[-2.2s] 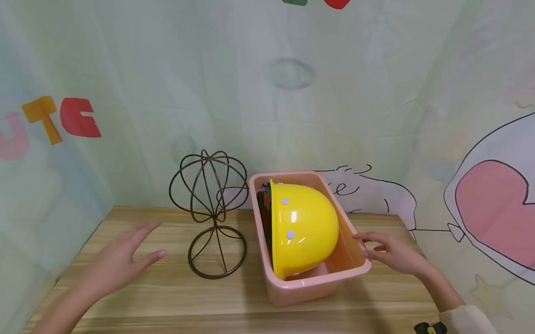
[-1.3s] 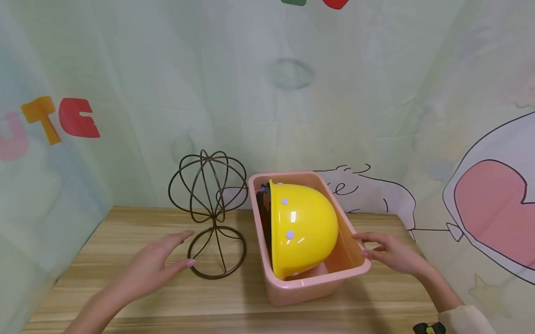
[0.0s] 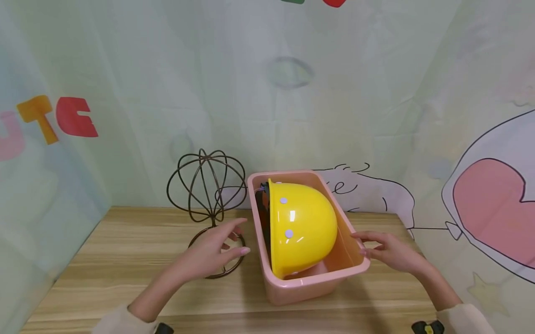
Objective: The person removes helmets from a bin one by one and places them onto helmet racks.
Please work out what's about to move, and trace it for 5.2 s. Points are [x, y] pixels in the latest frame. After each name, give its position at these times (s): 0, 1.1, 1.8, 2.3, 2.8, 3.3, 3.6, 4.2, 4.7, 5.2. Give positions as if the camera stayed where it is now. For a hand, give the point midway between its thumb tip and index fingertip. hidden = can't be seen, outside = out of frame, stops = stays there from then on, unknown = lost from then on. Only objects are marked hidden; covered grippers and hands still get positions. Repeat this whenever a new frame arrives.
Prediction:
yellow hard hat: [301, 228] [301, 228] [301, 228] [301, 228] [301, 226] [299, 226] [299, 226] [302, 224] [303, 220] [307, 208]
left hand: [240, 234] [268, 234] [270, 233] [270, 231] [268, 226] [267, 224] [267, 221] [267, 216] [264, 212] [264, 202]

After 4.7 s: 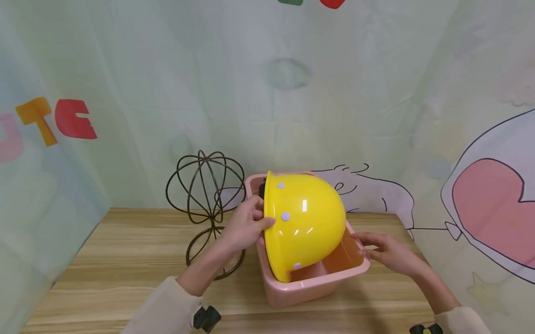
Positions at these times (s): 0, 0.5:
yellow hard hat: [303, 221] [306, 209]

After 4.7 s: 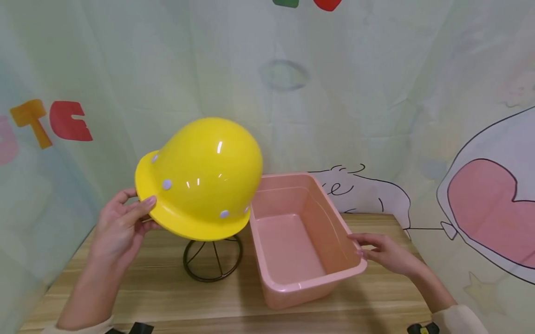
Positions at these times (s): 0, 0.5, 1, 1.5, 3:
yellow hard hat: [203, 178] [203, 180] [204, 183] [204, 184] [202, 189]
left hand: [144, 194] [144, 199] [146, 207] [146, 212] [143, 220]

